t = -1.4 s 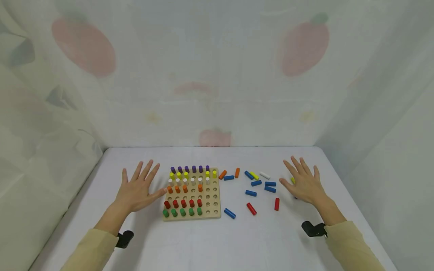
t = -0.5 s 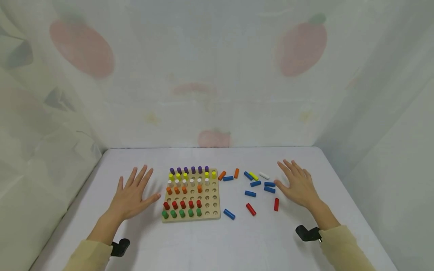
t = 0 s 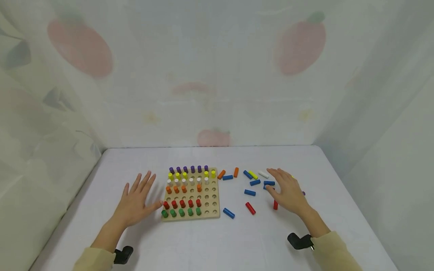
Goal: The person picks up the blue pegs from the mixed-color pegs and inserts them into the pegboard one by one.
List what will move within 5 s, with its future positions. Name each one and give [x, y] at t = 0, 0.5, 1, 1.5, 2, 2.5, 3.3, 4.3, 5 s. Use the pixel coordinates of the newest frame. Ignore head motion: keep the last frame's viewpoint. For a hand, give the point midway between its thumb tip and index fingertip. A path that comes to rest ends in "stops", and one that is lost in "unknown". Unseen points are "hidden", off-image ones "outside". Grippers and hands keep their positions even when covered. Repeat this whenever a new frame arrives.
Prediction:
right hand: [263, 180] [252, 188] [240, 195] [230, 204] [224, 208] [222, 211] [221, 214] [221, 213] [222, 209]

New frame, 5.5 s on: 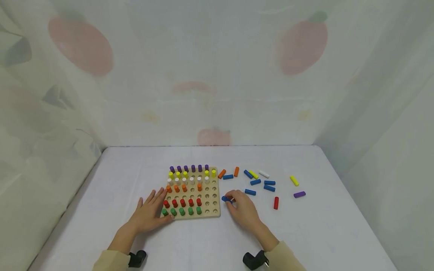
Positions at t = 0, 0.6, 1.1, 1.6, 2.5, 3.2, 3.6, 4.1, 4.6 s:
blue peg: [227, 199] [217, 191] [208, 188] [197, 186] [180, 187] [174, 188] [170, 191] stops
right hand: [220, 201] [212, 193] [201, 189] [189, 188] [172, 189] [166, 190] [163, 192] [162, 194] [161, 195]

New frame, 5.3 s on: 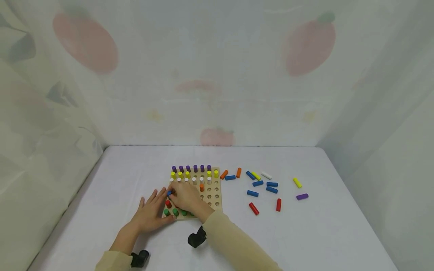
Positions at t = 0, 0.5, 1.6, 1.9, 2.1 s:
right hand: [163, 195] [163, 195] [164, 189] [169, 186] [173, 184]

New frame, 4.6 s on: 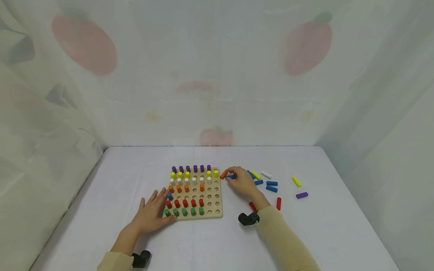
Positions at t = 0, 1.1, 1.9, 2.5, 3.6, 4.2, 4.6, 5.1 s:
blue peg: [231, 177] [230, 179] [230, 179] [231, 178] [223, 172] [217, 170] [213, 170] [207, 173]
right hand: [222, 176] [221, 180] [221, 180] [222, 178] [215, 173] [210, 171] [206, 172] [200, 174]

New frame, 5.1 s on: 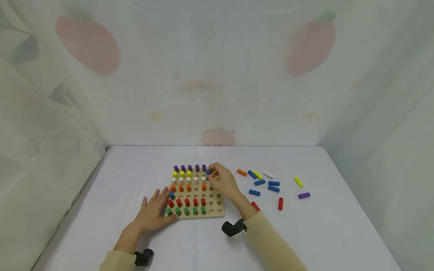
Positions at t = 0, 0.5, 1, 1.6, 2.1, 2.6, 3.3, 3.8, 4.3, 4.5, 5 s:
blue peg: [209, 172] [203, 176] [197, 179] [191, 183] [187, 185] [184, 186] [181, 191] [181, 192] stops
right hand: [202, 174] [196, 178] [189, 181] [184, 186] [180, 186] [177, 188] [174, 192] stops

